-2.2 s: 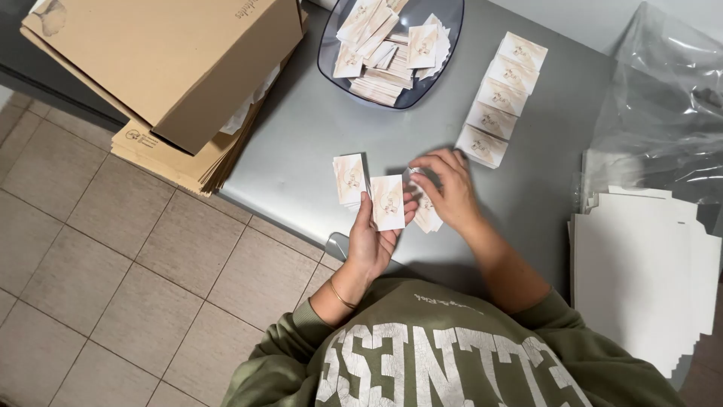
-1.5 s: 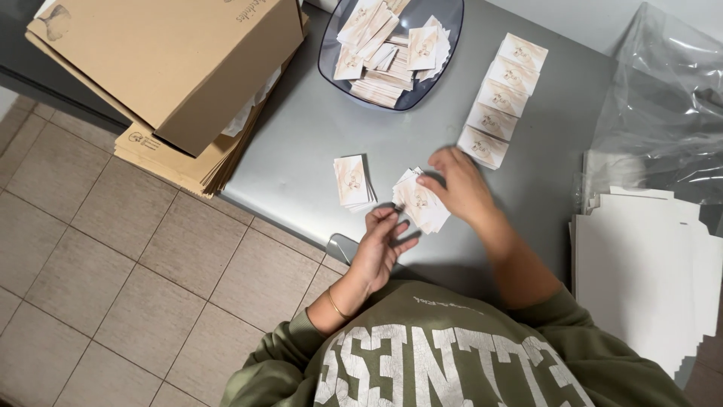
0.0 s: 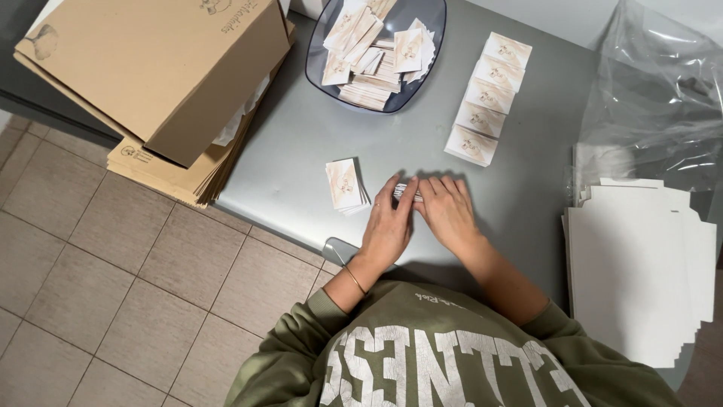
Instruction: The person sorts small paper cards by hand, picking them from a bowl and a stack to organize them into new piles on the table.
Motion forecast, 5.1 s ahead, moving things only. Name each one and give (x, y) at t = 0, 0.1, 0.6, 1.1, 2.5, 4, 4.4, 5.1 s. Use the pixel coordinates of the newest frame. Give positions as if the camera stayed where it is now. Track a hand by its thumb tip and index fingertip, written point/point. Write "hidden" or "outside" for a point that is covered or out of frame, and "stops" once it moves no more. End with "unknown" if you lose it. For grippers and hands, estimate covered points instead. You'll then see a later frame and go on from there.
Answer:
stack of small beige cards: (408, 192) (410, 193) (419, 198) (427, 190) (443, 147) (474, 36) stops
stack of small beige cards: (346, 184) (346, 184) (346, 184) (346, 184) (346, 184) (346, 184) (355, 185) (385, 212)
left hand: (404, 217)/(414, 178) (406, 215)/(413, 179) (419, 220)/(413, 182) (421, 216)/(393, 178) (426, 209)/(430, 168) (330, 182)/(324, 169) (331, 202)/(325, 186) (368, 213)/(375, 195)
right hand: (415, 206)/(420, 188) (415, 206)/(423, 183) (427, 209)/(434, 181) (433, 199)/(438, 184) (455, 158)/(455, 142) (372, 178)/(378, 144) (371, 213)/(347, 150) (397, 243)/(375, 179)

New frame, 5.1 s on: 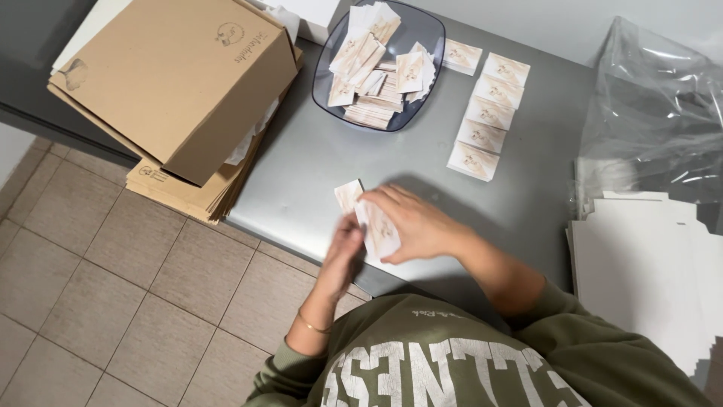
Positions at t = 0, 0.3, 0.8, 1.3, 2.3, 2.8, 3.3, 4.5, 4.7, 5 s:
stack of small beige cards: (378, 230) (396, 238) (405, 226) (402, 227) (394, 226) (393, 227) (385, 223) (380, 221) (374, 219) (382, 222)
small beige printed card: hidden hidden hidden hidden hidden (406, 227) (425, 217) hidden hidden hidden
left hand: (358, 231)/(365, 212) (393, 239)/(403, 222) (407, 231)/(416, 221) (401, 225)/(410, 217) (393, 227)/(403, 215) (377, 212)/(403, 209) (381, 219)/(394, 209) (376, 215)/(385, 206) (368, 213)/(380, 203) (378, 216)/(390, 208)
right hand: (387, 260)/(362, 198) (405, 263)/(384, 207) (413, 239)/(416, 192) (411, 234)/(418, 197) (405, 220)/(408, 190) (410, 218)/(417, 198) (421, 205)/(422, 195) (432, 190)/(429, 182) (420, 194)/(419, 189) (414, 197)/(418, 186)

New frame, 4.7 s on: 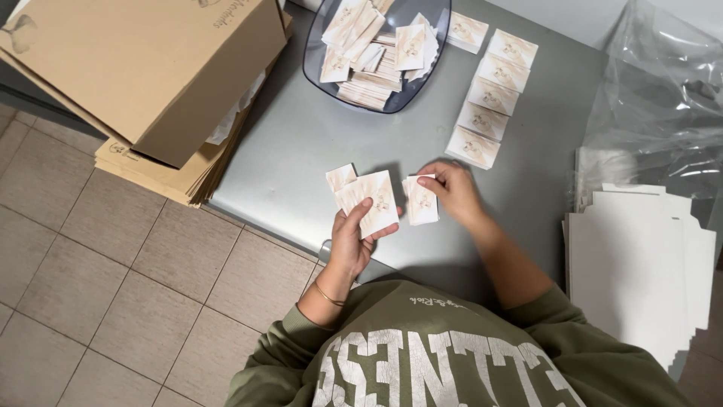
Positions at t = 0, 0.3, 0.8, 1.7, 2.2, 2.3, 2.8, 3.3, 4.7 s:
stack of small beige cards: (371, 203) (379, 207) (385, 210) (381, 206) (385, 209) (386, 209) (386, 209) (369, 198) (378, 208)
left hand: (367, 199)/(379, 189) (377, 203)/(389, 194) (375, 198)/(397, 195) (376, 198)/(391, 190) (382, 200)/(397, 195) (379, 198)/(395, 194) (376, 197)/(395, 194) (370, 197)/(380, 188) (369, 198)/(391, 193)
right hand: (421, 180)/(420, 174) (415, 183)/(419, 172) (392, 212)/(400, 177) (415, 189)/(415, 176) (393, 203)/(400, 176) (392, 203)/(400, 174) (394, 201)/(405, 177) (425, 174)/(424, 165) (431, 173)/(433, 158)

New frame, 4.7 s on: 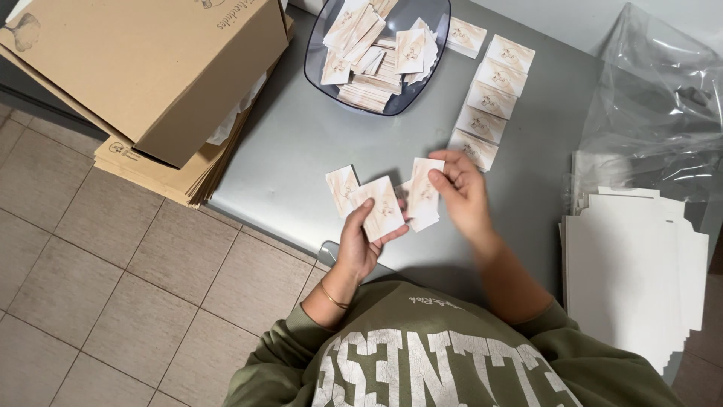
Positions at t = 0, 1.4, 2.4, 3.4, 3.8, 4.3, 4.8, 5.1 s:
left hand: (368, 199)/(390, 193) (378, 199)/(400, 196) (383, 202)/(402, 199) (365, 193)/(387, 189) (376, 196)/(397, 193) (368, 194)/(397, 195) (361, 190)/(391, 188) (368, 193)/(395, 190)
right hand: (430, 174)/(432, 159) (396, 204)/(402, 178) (395, 203)/(410, 182) (415, 197)/(418, 183) (404, 192)/(410, 167) (393, 200)/(403, 177) (418, 189)/(417, 178) (418, 184)/(420, 171)

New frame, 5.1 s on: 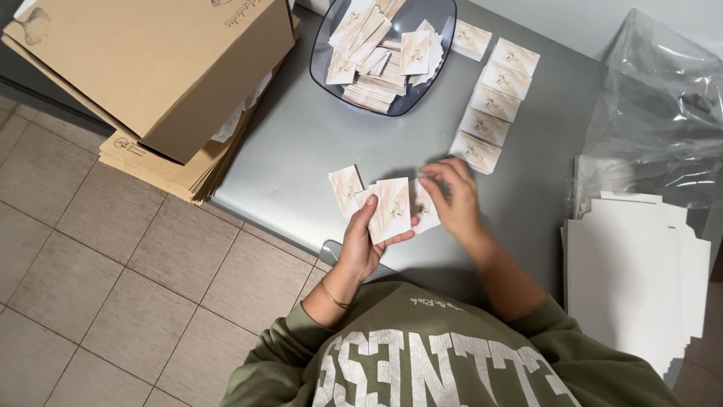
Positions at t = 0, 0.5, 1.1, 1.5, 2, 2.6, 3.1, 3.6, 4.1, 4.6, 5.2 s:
small beige printed card: hidden hidden hidden hidden hidden (432, 190) (425, 207) hidden hidden hidden hidden
small beige printed card: hidden hidden hidden hidden hidden hidden hidden hidden (427, 191) (423, 207) hidden
right hand: (420, 186)/(422, 173) (397, 201)/(405, 178) (434, 176)/(430, 168) (419, 184)/(423, 171) (396, 201)/(402, 177) (436, 171)/(430, 162) (416, 185)/(420, 172) (393, 205)/(401, 175) (428, 176)/(422, 164) (411, 188)/(413, 170) (391, 205)/(398, 179)

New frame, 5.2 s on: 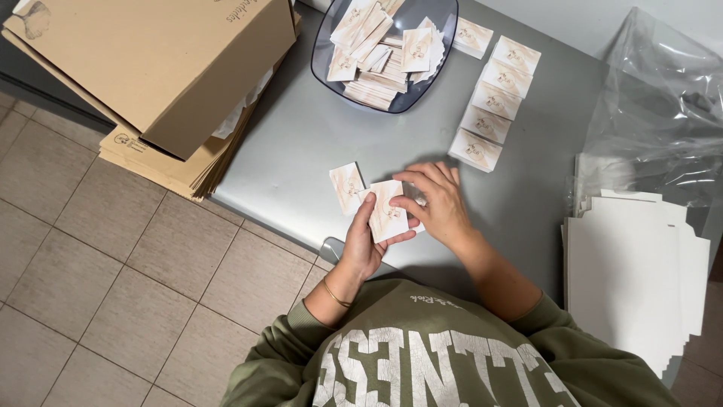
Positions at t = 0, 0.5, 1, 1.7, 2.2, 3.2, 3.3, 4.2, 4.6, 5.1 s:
small beige printed card: hidden (394, 207) (420, 205) hidden hidden hidden hidden hidden hidden hidden
right hand: (392, 203)/(398, 178) (401, 194)/(410, 180) (417, 190)/(422, 175) (392, 208)/(400, 187) (394, 206)/(402, 181) (396, 202)/(399, 174) (393, 204)/(399, 176) (413, 196)/(413, 180) (410, 190)/(414, 168) (391, 211)/(400, 180)

